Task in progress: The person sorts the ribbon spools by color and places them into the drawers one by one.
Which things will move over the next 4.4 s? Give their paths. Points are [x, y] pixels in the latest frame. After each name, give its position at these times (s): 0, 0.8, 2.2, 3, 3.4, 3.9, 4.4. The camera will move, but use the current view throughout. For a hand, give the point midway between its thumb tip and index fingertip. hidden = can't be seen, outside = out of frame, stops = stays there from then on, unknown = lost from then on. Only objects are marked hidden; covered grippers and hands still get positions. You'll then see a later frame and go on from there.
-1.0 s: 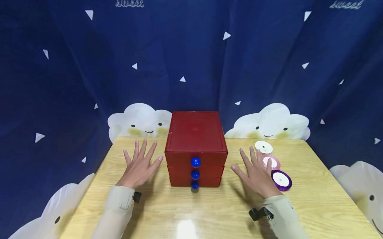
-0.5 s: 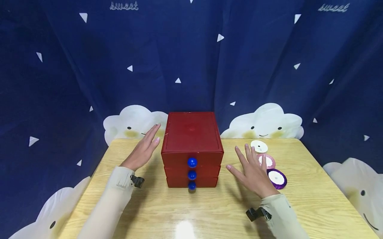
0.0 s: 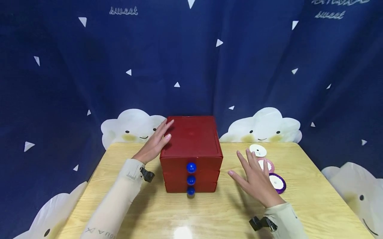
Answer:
left hand: [173, 129] [180, 133] [177, 135] stops
right hand: [236, 162] [235, 161] [194, 173] [194, 169] [194, 170] [194, 175] [195, 180]

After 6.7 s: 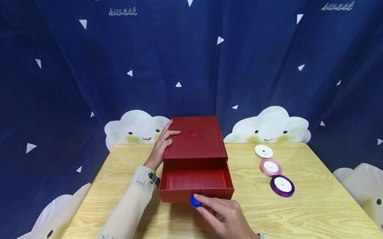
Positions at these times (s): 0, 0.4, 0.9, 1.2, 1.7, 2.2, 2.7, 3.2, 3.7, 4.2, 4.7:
red top drawer with blue knob: [196, 182] [196, 183] [196, 184] [196, 185] [196, 187] [196, 189] stops
right hand: [198, 205] [200, 206] [199, 208] [199, 210] [198, 214] [198, 217] [201, 220] [204, 222] [207, 229] [221, 227] [243, 216]

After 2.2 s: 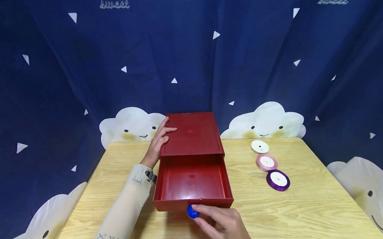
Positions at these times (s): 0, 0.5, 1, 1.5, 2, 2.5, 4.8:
right hand: [195, 215] [198, 218] [201, 219] [204, 226] [218, 224] [240, 212] [277, 179]

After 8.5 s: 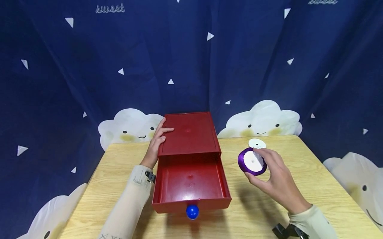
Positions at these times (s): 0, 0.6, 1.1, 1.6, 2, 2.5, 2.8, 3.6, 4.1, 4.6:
purple ribbon spool: [252, 161] [247, 160] [242, 158] [231, 156] [221, 159] [206, 168] [202, 170] [190, 175] stops
right hand: [252, 164] [248, 169] [243, 168] [232, 168] [222, 171] [210, 180] [205, 180] [194, 183] [193, 185] [191, 182]

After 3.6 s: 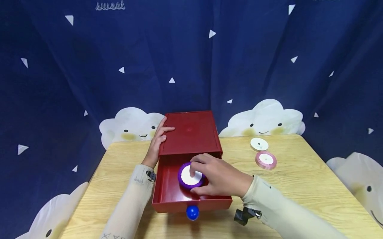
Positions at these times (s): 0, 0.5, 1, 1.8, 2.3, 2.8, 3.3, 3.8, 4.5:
right hand: [195, 184] [195, 185] [193, 183] [191, 179] [194, 190] [192, 210] [193, 224] [192, 223] [190, 218]

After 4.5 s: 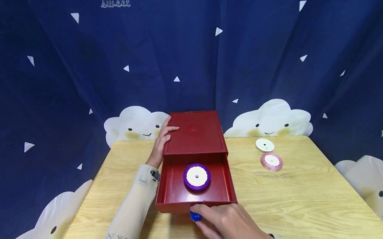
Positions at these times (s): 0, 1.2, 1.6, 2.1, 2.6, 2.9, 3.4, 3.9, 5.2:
red top drawer with blue knob: [196, 186] [196, 182] [196, 180] [197, 179] [197, 176] stops
right hand: [194, 221] [193, 208] [194, 207] [196, 203] [197, 196] [197, 194] [196, 193] [195, 195] [195, 189]

